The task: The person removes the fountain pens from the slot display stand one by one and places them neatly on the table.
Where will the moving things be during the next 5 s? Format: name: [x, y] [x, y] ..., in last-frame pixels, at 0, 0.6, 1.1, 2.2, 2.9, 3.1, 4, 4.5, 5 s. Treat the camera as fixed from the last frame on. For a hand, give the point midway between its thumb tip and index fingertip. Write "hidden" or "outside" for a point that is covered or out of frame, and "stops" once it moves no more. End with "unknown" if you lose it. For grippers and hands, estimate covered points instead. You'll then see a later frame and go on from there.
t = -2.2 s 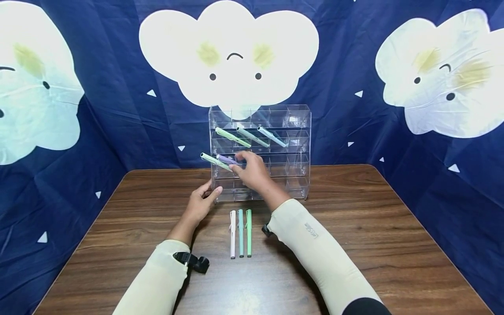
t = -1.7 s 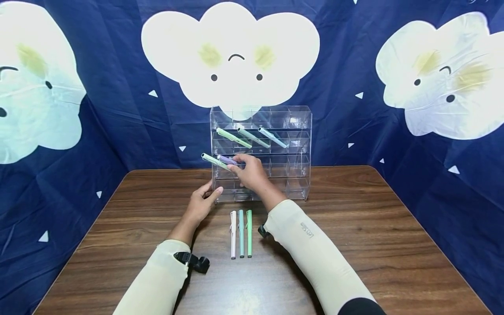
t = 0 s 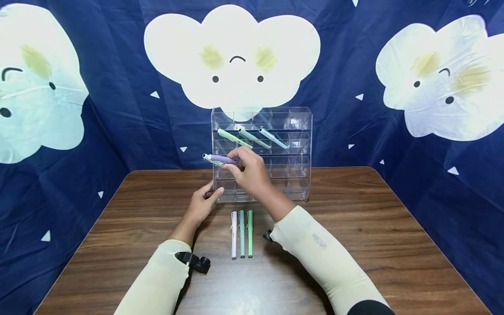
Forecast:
purple fountain pen: [227, 160] [233, 179] [251, 198] [258, 222] [259, 230] [259, 230] [258, 234] stops
right hand: [218, 162] [222, 181] [236, 185] [246, 208] [248, 217] [248, 218] [247, 219] [247, 218] [246, 210]

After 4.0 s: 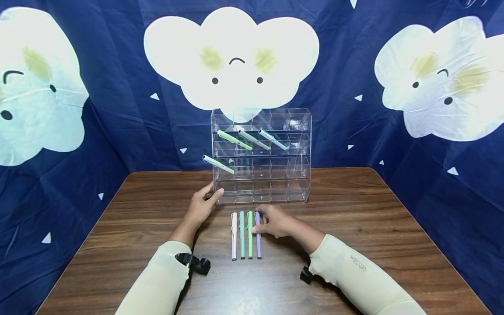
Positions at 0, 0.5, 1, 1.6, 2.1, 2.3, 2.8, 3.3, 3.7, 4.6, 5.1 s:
right hand: [247, 220] [247, 219] [245, 211] [237, 195] [223, 178] [220, 173] [215, 166] [212, 164] stops

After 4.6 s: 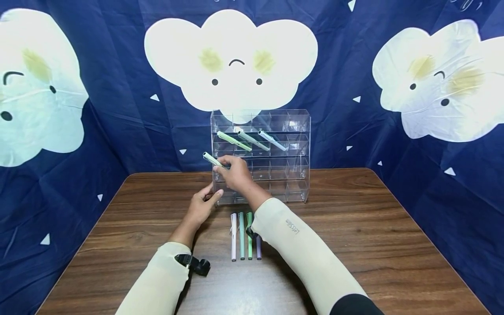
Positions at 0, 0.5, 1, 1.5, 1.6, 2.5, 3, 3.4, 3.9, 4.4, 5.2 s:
cream fountain pen: [218, 164] [217, 163] [217, 155] [212, 154] [213, 154] [237, 186] [250, 201] [261, 213] [268, 223] [267, 228] [266, 232]
right hand: [207, 164] [209, 165] [208, 157] [203, 153] [204, 156] [226, 172] [239, 183] [248, 198] [257, 208] [258, 214] [257, 219]

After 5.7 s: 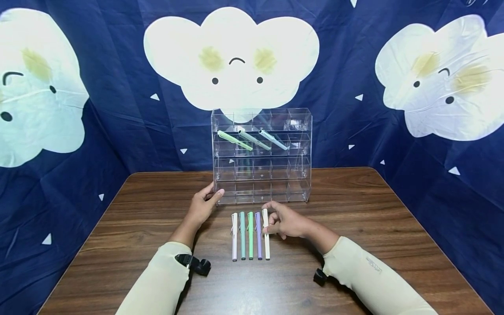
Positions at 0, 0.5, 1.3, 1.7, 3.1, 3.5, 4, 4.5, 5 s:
right hand: [256, 221] [256, 223] [256, 222] [257, 219] [261, 148] [263, 137] [261, 136] [259, 137] [266, 132]

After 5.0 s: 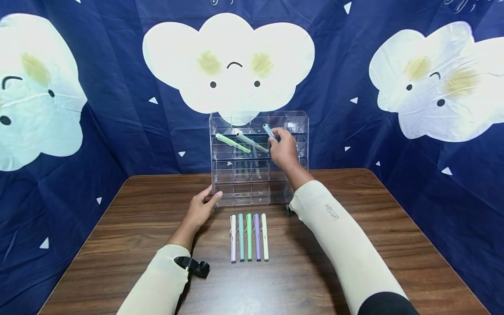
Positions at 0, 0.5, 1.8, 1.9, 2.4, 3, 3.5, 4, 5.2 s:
light blue fountain pen: [273, 137] [277, 128] [275, 178] [277, 184] [274, 203] [273, 222] [273, 228] [272, 234] [272, 236]
right hand: [263, 134] [267, 124] [265, 159] [264, 166] [263, 189] [263, 208] [261, 216] [260, 223] [259, 222]

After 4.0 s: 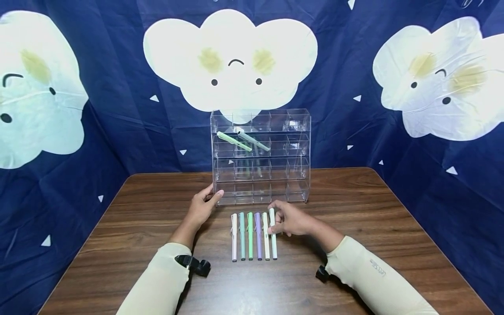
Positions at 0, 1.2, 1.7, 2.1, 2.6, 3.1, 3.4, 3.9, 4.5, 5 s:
gray-green fountain pen: [254, 141] [254, 141] [254, 141] [254, 141] [254, 141] [254, 141] [254, 141] [254, 141] [255, 137] [257, 128]
right hand: [261, 222] [260, 221] [259, 212] [256, 196] [258, 157] [248, 139] [243, 138] [239, 140] [243, 134] [246, 124]

